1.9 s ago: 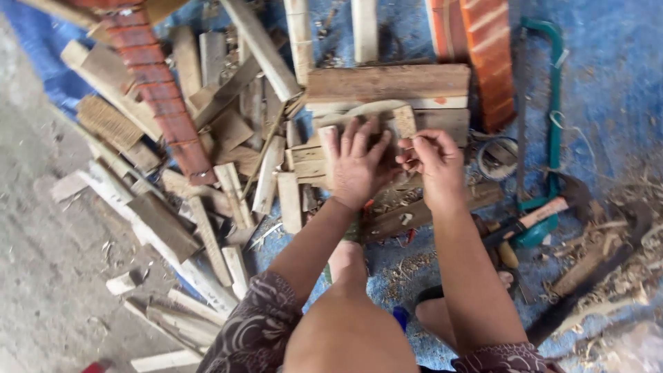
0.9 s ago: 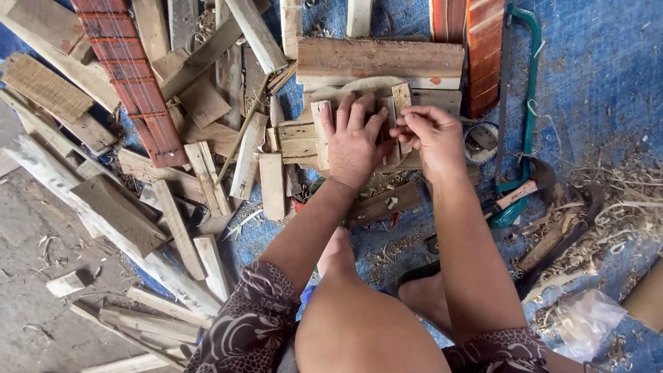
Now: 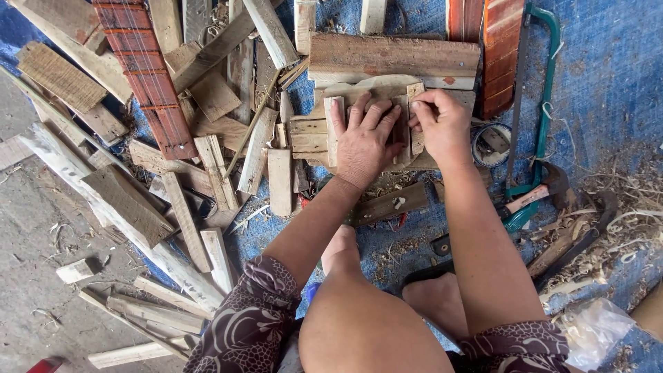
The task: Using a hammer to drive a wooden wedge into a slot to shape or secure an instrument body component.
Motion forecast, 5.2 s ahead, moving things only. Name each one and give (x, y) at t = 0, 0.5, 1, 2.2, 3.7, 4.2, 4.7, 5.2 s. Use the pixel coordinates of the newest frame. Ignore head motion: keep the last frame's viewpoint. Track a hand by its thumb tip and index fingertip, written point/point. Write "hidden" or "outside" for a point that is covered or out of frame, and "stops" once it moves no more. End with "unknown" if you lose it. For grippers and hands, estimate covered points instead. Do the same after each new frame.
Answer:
left hand: (398, 150)/(398, 110) (401, 148)/(399, 110) (405, 154)/(397, 93) (397, 130)/(392, 95) (399, 97)/(398, 97) (399, 109)/(403, 105) stops
right hand: (418, 102)/(413, 101) (407, 103)/(412, 103) (408, 105)/(412, 103) (406, 99)/(410, 98) (403, 136)/(406, 119) (402, 138)/(407, 123) (401, 140)/(407, 123) (446, 141)/(453, 130)

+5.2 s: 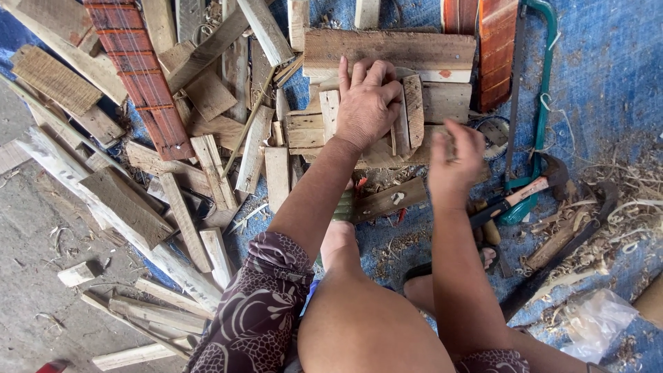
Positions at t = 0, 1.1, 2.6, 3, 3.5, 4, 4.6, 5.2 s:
claw hammer with wooden handle and black grip: (519, 194) (539, 204) (436, 179) (429, 176) (433, 185) (425, 190) stops
right hand: (439, 133)/(446, 122) (498, 208)/(515, 204) (421, 185)/(421, 187) (417, 178)/(411, 179) (421, 193)/(416, 193) (414, 196)/(416, 202) stops

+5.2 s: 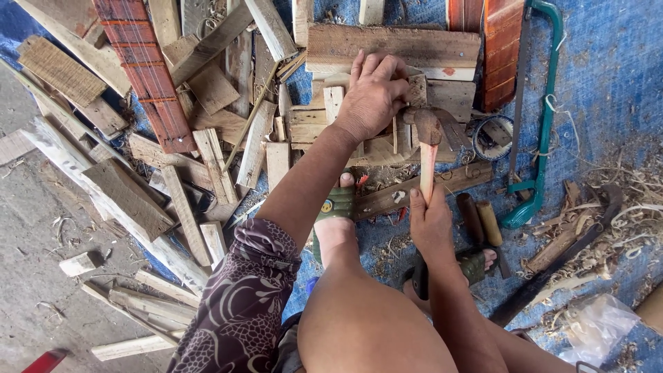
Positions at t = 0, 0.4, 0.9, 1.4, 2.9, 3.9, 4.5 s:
claw hammer with wooden handle and black grip: (427, 186) (426, 187) (427, 186) (427, 184) (447, 156) (432, 160) (453, 179)
thin flat wooden wedge: (401, 126) (400, 127) (401, 124) (403, 124) (405, 118) (404, 121) (379, 105)
left hand: (401, 101)/(402, 100) (398, 102)/(398, 101) (390, 102)/(393, 84) (391, 102)/(397, 83) (404, 153)/(397, 72) (401, 153)/(395, 72) (387, 133)/(386, 84)
right hand: (414, 193)/(418, 199) (414, 193)/(419, 198) (414, 195)/(419, 197) (414, 193)/(416, 196) (438, 161)/(431, 156) (425, 173)/(430, 171) (440, 182)/(454, 174)

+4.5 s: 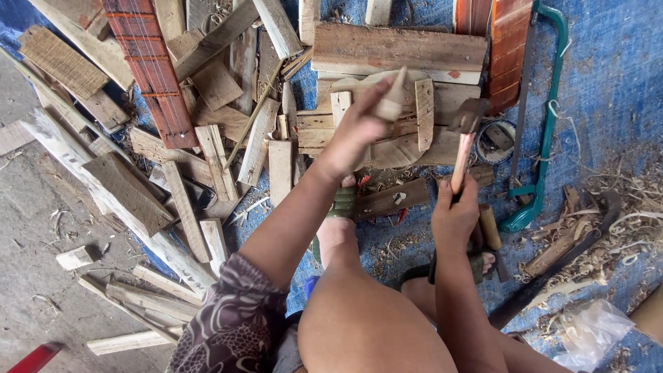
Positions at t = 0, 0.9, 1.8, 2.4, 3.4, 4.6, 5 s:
claw hammer with wooden handle and black grip: (458, 178) (436, 178) (439, 177) (437, 179) (449, 189) (431, 196) (425, 194)
thin flat wooden wedge: (388, 102) (371, 117) (397, 143) (412, 106) (408, 112) stops
left hand: (397, 131)/(396, 80) (315, 122)/(397, 130) (369, 159)/(408, 132) (412, 147)/(398, 63) (402, 150)/(400, 70) (403, 152)/(400, 72) (397, 127)/(398, 74)
right hand: (446, 182)/(459, 174) (436, 176)/(456, 164) (434, 173)/(448, 158) (430, 187)/(458, 167) (438, 200)/(440, 183) (428, 204)/(417, 195) (420, 202)/(411, 195)

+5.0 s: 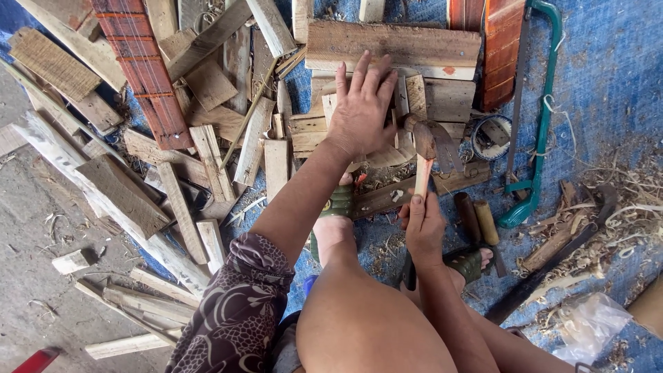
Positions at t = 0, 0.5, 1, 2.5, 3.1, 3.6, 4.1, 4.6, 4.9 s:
claw hammer with wooden handle and black grip: (421, 191) (420, 192) (420, 191) (421, 190) (422, 187) (434, 170) (436, 166) (445, 160) (446, 155)
left hand: (391, 125)/(391, 71) (405, 96)/(397, 71) (395, 98)/(400, 83) (387, 106)/(385, 77) (399, 126)/(390, 78) (397, 134)/(390, 76) (400, 138)/(390, 77) stops
right hand: (416, 198)/(408, 192) (415, 200)/(409, 192) (415, 200)/(411, 190) (416, 200)/(411, 190) (418, 195)/(413, 187) (432, 174)/(420, 168) (432, 173)/(423, 165) (444, 169)/(437, 168) (438, 165)/(454, 154)

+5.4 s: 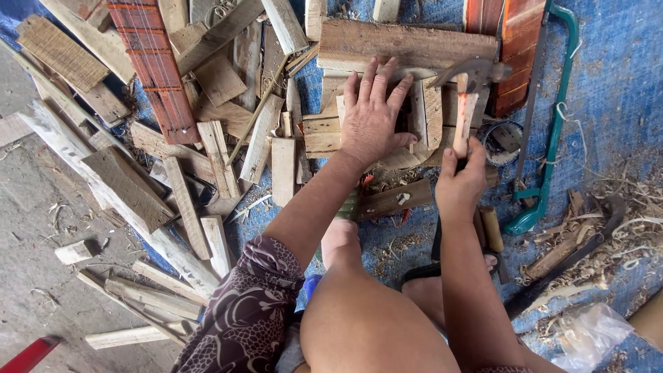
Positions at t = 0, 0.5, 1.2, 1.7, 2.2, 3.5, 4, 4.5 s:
claw hammer with wooden handle and black grip: (460, 145) (455, 128) stops
thin flat wooden wedge: (417, 116) (413, 111) (429, 139) (418, 150) (413, 152) (423, 119) stops
small metal nail: hidden hidden hidden hidden (431, 137) (435, 156) stops
left hand: (413, 142)/(407, 74) (412, 126)/(400, 86) (419, 134)/(413, 125) (411, 130)/(406, 133) (418, 137)/(414, 135) (415, 121)/(407, 79) (402, 104)/(410, 81) (404, 138)/(410, 82)
right hand: (450, 153)/(471, 140) (402, 149)/(421, 114) (413, 158)/(432, 120) (414, 154)/(427, 125) (434, 137)/(432, 135) (436, 157)/(435, 154) (444, 162)/(442, 161) (436, 166)/(441, 164)

